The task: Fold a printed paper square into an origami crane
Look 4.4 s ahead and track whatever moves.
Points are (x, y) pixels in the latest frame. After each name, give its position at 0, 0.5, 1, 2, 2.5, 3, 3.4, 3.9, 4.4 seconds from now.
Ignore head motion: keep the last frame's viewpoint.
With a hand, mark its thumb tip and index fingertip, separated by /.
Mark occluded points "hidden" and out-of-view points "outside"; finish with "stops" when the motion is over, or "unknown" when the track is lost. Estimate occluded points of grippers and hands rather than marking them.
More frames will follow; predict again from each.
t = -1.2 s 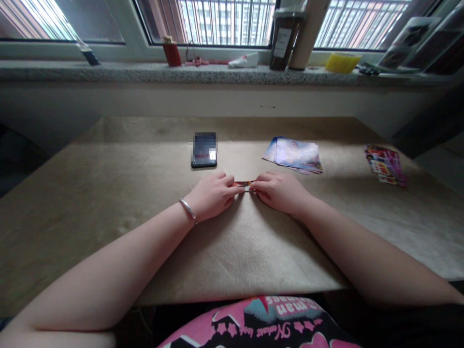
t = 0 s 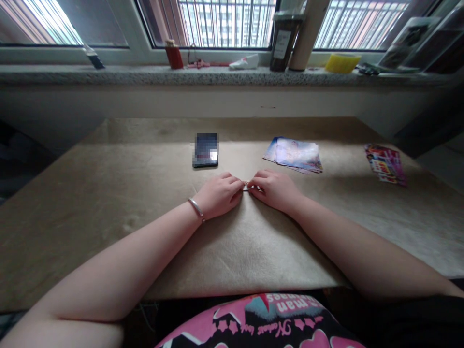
left hand: (241, 193)/(242, 193) (243, 188)/(244, 186) (240, 184)/(246, 179) (241, 184)/(244, 184) (244, 186)/(239, 190) (243, 186)/(238, 190) (242, 187)/(238, 191) (237, 185)/(243, 192) (240, 185)/(244, 189)
right hand: (251, 188)/(249, 189) (250, 184)/(250, 187) (249, 179)/(247, 181) (249, 184)/(250, 183) (250, 186)/(251, 187) (267, 184)/(266, 186) (256, 187)/(256, 187) (257, 184)/(256, 186) (253, 192)/(251, 190)

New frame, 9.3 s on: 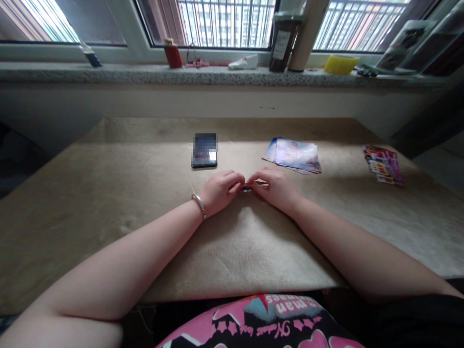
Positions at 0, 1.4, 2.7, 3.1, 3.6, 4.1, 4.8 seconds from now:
left hand: (241, 184)/(243, 187) (240, 188)/(243, 189) (236, 192)/(243, 192) (233, 195)/(243, 195) (244, 193)/(245, 194) (243, 199)/(246, 193) (243, 203)/(247, 192)
right hand: (249, 184)/(248, 186) (248, 186)/(249, 186) (249, 190)/(249, 193) (249, 193)/(246, 194) (251, 187)/(252, 189) (253, 189)/(248, 191) (253, 185)/(249, 181)

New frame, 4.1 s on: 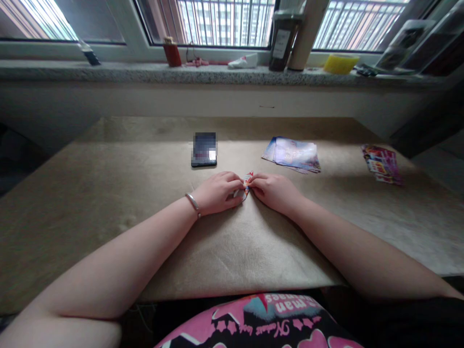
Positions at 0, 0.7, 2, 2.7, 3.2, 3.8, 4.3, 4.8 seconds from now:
left hand: (243, 198)/(245, 191) (243, 202)/(247, 190) (237, 190)/(241, 189) (238, 193)/(240, 192) (238, 194)/(239, 194) (238, 194)/(238, 194) (239, 190)/(237, 189) (239, 189)/(235, 188)
right hand: (253, 188)/(248, 189) (252, 184)/(249, 180) (248, 194)/(244, 192) (248, 194)/(242, 194) (249, 195)/(247, 198) (250, 191)/(249, 194) (249, 190)/(249, 189) (248, 189)/(247, 188)

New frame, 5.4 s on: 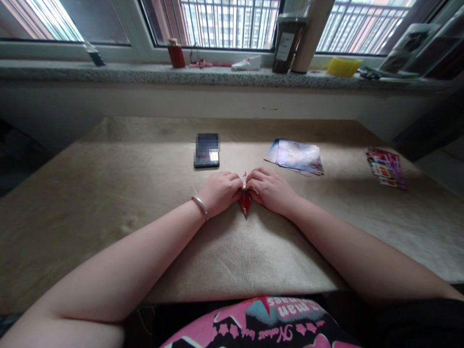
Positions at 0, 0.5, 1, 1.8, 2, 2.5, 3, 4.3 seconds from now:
left hand: (242, 190)/(240, 191) (242, 187)/(240, 190) (241, 187)/(238, 190) (243, 187)/(240, 187) (245, 189)/(245, 189) (245, 189)/(246, 189) (238, 195)/(245, 191) (228, 194)/(245, 194)

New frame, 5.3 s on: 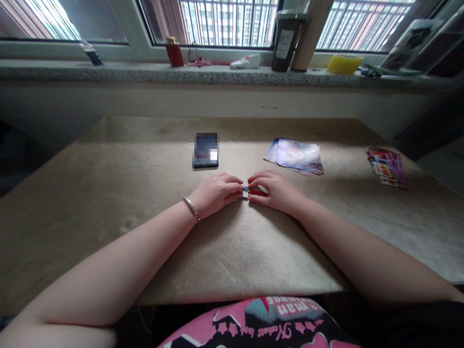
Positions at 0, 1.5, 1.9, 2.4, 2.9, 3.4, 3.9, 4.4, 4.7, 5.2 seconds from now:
red printed origami paper: (248, 191) (248, 196) (248, 196) (246, 194) (247, 191) (247, 191) (250, 199) (247, 201) (244, 197) (245, 197)
left hand: (242, 193)/(243, 195) (245, 200)/(245, 195) (245, 201)/(245, 194) (241, 196)/(241, 195) (243, 195)/(242, 189) (243, 195)/(243, 195) (245, 203)/(245, 203) (237, 189)/(239, 192) (238, 191)/(239, 192) (240, 196)/(240, 197)
right hand: (250, 198)/(248, 191) (253, 194)/(253, 192) (251, 193)/(252, 194) (254, 193)/(254, 193) (250, 194)/(250, 194) (252, 193)/(252, 195) (256, 201)/(252, 201) (257, 194)/(247, 197) stops

